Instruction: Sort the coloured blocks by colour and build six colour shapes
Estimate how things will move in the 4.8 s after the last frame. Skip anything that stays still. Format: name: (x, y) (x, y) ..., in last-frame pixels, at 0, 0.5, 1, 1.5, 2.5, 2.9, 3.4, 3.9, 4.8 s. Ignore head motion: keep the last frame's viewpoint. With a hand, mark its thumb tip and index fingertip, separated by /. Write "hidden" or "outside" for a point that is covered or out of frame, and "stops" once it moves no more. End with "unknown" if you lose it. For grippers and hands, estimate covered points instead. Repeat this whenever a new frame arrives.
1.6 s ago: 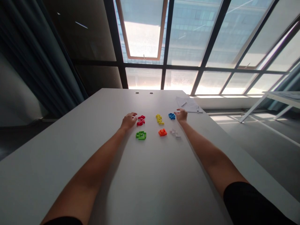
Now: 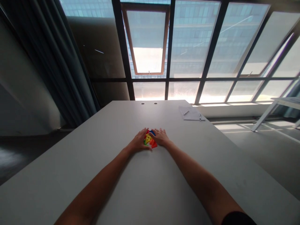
pile of coloured blocks: (150, 139) (139, 140) (132, 138) (127, 134) (128, 139) (128, 139) (128, 139) (128, 139) (130, 140)
left hand: (151, 149)/(149, 129) (144, 153)/(141, 130) (157, 145)/(158, 140) (143, 136)/(142, 132) (156, 164)/(156, 144) (155, 166)/(156, 147) (155, 164)/(156, 146) (154, 160)/(155, 144) (136, 132)/(134, 127)
right hand: (148, 133)/(151, 129) (138, 131)/(140, 128) (171, 142)/(168, 139) (168, 146)/(165, 142) (170, 146)/(167, 137) (162, 159)/(162, 145) stops

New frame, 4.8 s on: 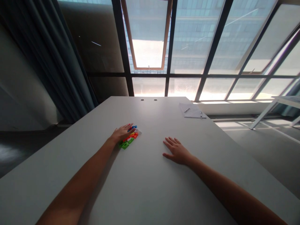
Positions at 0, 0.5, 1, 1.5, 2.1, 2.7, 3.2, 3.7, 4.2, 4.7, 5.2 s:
pile of coloured blocks: (129, 136) (138, 140) (160, 162) (158, 161) stops
white block: hidden hidden hidden hidden (174, 138) (178, 132) stops
white block: hidden hidden (174, 160) (174, 159) (174, 159) (174, 159) (174, 159) (183, 136) (182, 136) (182, 134) hidden
left hand: (135, 128)/(133, 123) (144, 140)/(143, 130) (172, 169)/(172, 151) (166, 152)/(166, 147) (145, 144)/(147, 137) stops

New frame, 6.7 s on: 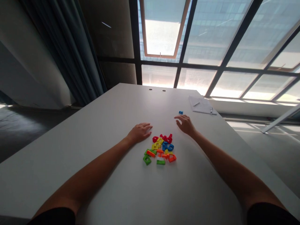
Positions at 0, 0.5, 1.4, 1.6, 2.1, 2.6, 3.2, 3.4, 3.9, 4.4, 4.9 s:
blue block: (171, 148) (175, 143) (180, 114) stops
blue block: (165, 147) (165, 147) (165, 147) (165, 147) (165, 145) (172, 137) (176, 133) (175, 133) (186, 116) (183, 115) (183, 115)
right hand: (178, 121)/(174, 120) (181, 145)/(173, 143) (180, 117)/(178, 114) (178, 117)/(176, 114) (166, 145)/(162, 144) (174, 134)/(171, 135) (180, 132)/(176, 132) (178, 132)/(173, 132) (188, 117)/(186, 115) (183, 115)/(185, 112) (182, 116)/(179, 115)

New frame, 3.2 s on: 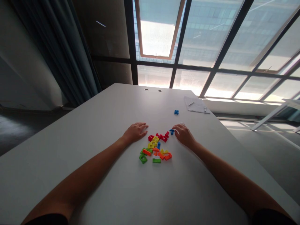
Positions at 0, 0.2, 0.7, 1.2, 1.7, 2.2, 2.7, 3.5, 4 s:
blue block: (172, 132) (171, 131) (181, 116) (179, 114) stops
blue block: (159, 146) (159, 146) (159, 146) (159, 146) (159, 146) (159, 146) (176, 117) (177, 114) (176, 114)
right hand: (176, 131)/(171, 131) (174, 131)/(169, 131) (184, 116)/(182, 114) (178, 114)/(180, 111) (177, 115)/(175, 114) (160, 144)/(157, 145) (176, 118)/(175, 117) (177, 115)/(178, 110) (179, 114)/(177, 113)

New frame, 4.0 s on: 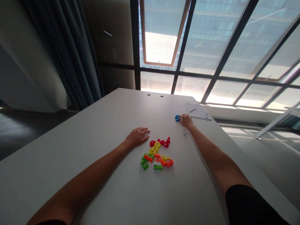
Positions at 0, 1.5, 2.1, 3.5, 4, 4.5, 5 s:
red block: (168, 139) (169, 140) (170, 137) (165, 133) (153, 117) stops
right hand: (180, 120)/(178, 119) (171, 140)/(167, 142) (172, 138)/(170, 139) (170, 137)/(164, 133) (155, 122)/(152, 118) (158, 125)/(154, 123) (164, 136)/(161, 137)

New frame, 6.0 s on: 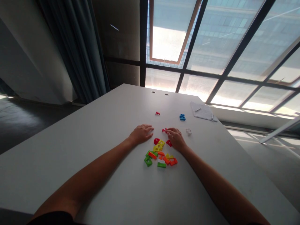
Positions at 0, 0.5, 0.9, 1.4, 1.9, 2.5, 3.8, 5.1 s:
red block: (165, 131) (164, 128) (160, 119) (160, 115) stops
red arch block: (169, 143) (169, 143) (169, 143) (169, 143) (169, 143) (165, 133) (155, 114) (156, 115)
red arch block: (157, 141) (157, 141) (157, 141) (157, 141) (157, 141) (157, 141) (157, 141) (149, 124)
left hand: (152, 134)/(154, 130) (152, 133)/(154, 130) (152, 134)/(154, 130) (152, 134)/(154, 130) (152, 134)/(154, 130) (151, 133)/(154, 130) (154, 115)/(155, 117) (149, 126)/(150, 124)
right hand: (168, 132)/(164, 131) (168, 130)/(164, 128) (163, 120)/(160, 119) (160, 117)/(159, 114) (168, 128)/(164, 126) (170, 139)/(166, 131) (169, 139)/(164, 137) (169, 139)/(165, 137)

